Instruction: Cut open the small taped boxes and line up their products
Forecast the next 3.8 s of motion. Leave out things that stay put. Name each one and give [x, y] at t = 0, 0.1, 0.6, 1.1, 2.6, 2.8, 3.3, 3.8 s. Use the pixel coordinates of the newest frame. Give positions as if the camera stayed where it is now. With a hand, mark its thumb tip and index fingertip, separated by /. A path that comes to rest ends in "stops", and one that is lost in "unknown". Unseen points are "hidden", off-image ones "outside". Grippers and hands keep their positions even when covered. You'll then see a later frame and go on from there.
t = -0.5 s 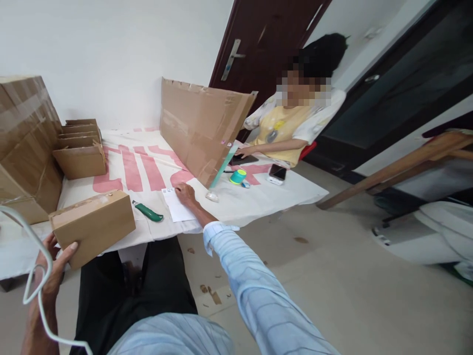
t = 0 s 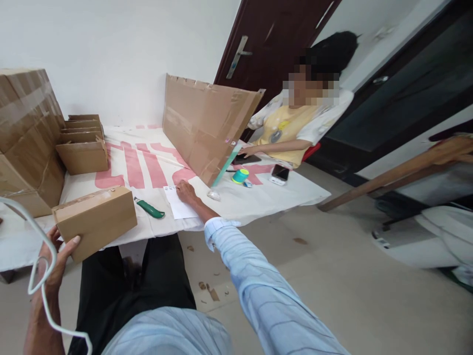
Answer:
small taped cardboard box: [96, 221] [96, 220] [99, 224] [113, 224] [101, 237] [102, 236] [109, 229] [107, 220]
small white sticker: hidden hidden hidden hidden hidden hidden [59, 226] [168, 199]
left hand: [79, 235]/[65, 222] [79, 234]/[65, 222] [81, 240]/[62, 223] [98, 251]/[71, 226] [115, 247]/[85, 223] [114, 246]/[86, 223] [110, 247]/[79, 223] [91, 244]/[66, 220]

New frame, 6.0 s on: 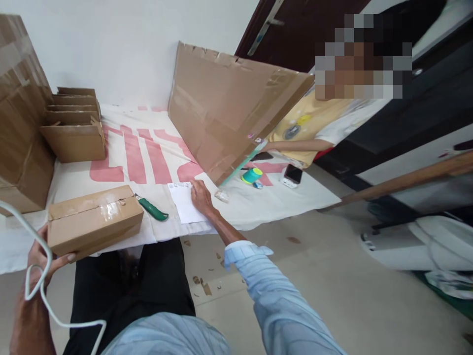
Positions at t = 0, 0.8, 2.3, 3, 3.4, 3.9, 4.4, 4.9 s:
small taped cardboard box: [95, 222] [102, 238] [98, 250] [97, 249] [97, 250] [102, 244] [100, 242] [97, 232]
green utility knife: [152, 209] [152, 203] [61, 258] [42, 276] [45, 269] [93, 242] [148, 194] [140, 237]
small white sticker: [190, 184] [184, 197] hidden hidden hidden hidden hidden hidden
left hand: [77, 247]/[55, 224] [77, 274]/[52, 232] [82, 275]/[59, 240] [82, 275]/[59, 239] [82, 275]/[59, 239] [82, 272]/[60, 236] [79, 271]/[60, 232] [74, 267]/[54, 217]
right hand: [191, 189]/[186, 182] [154, 206]/[152, 204] [80, 241]/[83, 240] [78, 243]/[79, 242] [78, 240]/[80, 238] [114, 221]/[118, 218] [156, 189]/[155, 188] [137, 200]/[132, 199]

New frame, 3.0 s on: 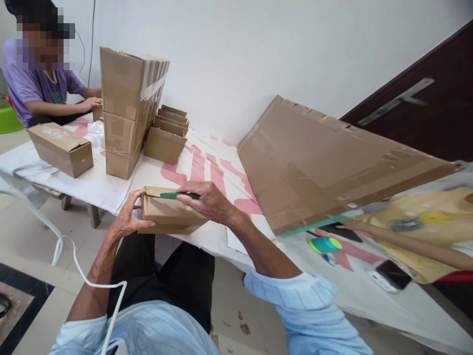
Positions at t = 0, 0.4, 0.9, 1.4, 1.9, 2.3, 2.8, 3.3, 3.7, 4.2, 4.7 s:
small taped cardboard box: [171, 212] [171, 213] [174, 211] [173, 209] [174, 201] [173, 202] [173, 204] stops
green utility knife: [178, 195] [173, 195] [196, 198] [240, 188] [227, 214] [242, 221] stops
left hand: [155, 223]/[148, 192] [155, 223]/[148, 192] [155, 221]/[149, 191] [151, 219]/[151, 188] [152, 215]/[151, 176] [151, 214]/[149, 176] [151, 213]/[149, 177] [150, 215]/[149, 178] [148, 206]/[148, 181] [152, 202]/[147, 180] [152, 203]/[148, 180]
right hand: [178, 196]/[172, 197] [171, 196]/[168, 196] [194, 198]/[193, 199] [233, 193]/[228, 193] [211, 194]/[203, 193] [199, 205]/[196, 202] [202, 220]/[195, 217] [198, 222]/[192, 222] [187, 209]/[184, 206] [191, 201]/[185, 199] [201, 196]/[197, 200]

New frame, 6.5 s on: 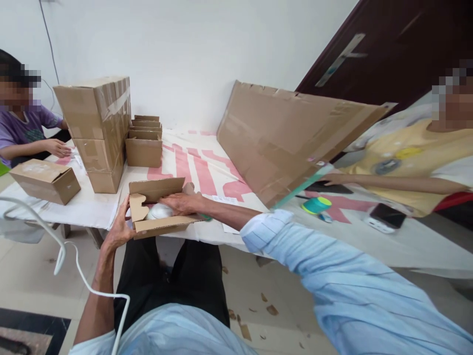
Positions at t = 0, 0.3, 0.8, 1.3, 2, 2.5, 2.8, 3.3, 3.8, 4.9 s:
small taped cardboard box: [160, 211] [160, 212] [160, 199] [178, 177] [178, 177] [178, 177] [178, 177] [178, 177] [178, 177] [168, 178]
pack of wet wipes: [160, 211] [160, 207] [179, 174] [182, 210] [179, 207] [184, 206] [184, 230] [189, 215] [189, 211] [129, 142]
left hand: [147, 230]/[129, 192] [145, 228]/[129, 192] [149, 210]/[133, 178] [169, 217]/[150, 184] [165, 203]/[153, 182] [167, 209]/[152, 178] [165, 226]/[156, 207] [162, 203]/[160, 193] [172, 214]/[160, 189] [122, 152]/[104, 133]
right hand: [171, 214]/[161, 207] [166, 213]/[153, 199] [187, 177]/[177, 161] [190, 204]/[186, 185] [194, 212]/[191, 190] [201, 214]/[196, 186] [201, 227]/[193, 210] [212, 214]/[199, 197] [212, 212]/[200, 191] [188, 175]/[189, 178]

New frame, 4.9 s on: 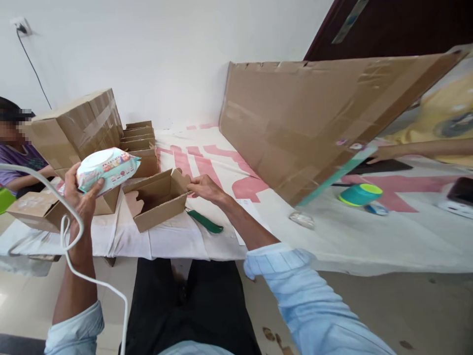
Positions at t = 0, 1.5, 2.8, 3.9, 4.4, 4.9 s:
small taped cardboard box: [158, 199] [162, 221] [161, 205] [140, 172] [140, 170] [140, 164]
pack of wet wipes: [107, 170] [152, 169] [165, 153] stops
left hand: [103, 181]/[82, 164] [147, 179]/[150, 167] [158, 207]/[156, 190] [128, 181]/[134, 180] [154, 195]/[152, 198] [153, 171]/[152, 180]
right hand: [183, 189]/[186, 192] [185, 224]/[181, 208] [180, 221]/[181, 211] [181, 221]/[179, 208] [183, 220]/[179, 212] [185, 221]/[179, 213]

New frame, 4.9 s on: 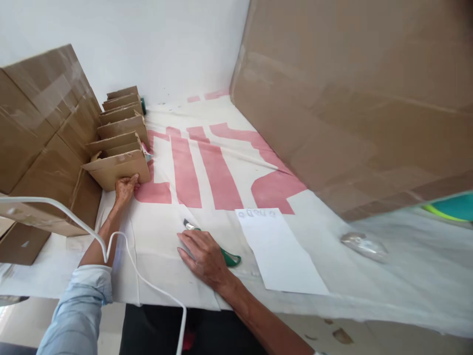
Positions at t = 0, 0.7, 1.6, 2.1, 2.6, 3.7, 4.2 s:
green utility knife: [222, 253] [222, 253] [205, 242] [200, 242] [201, 241] [201, 244] [202, 246]
left hand: [138, 172]/[138, 184] [145, 182]/[144, 185] [141, 259]/[143, 251] [141, 272]/[142, 261] [122, 280]/[120, 270] [87, 300]/[91, 290] [78, 297]/[83, 290]
right hand: [181, 246]/[173, 236] [182, 245]/[176, 240] [211, 247]/[206, 236] [209, 246]/[205, 236] stops

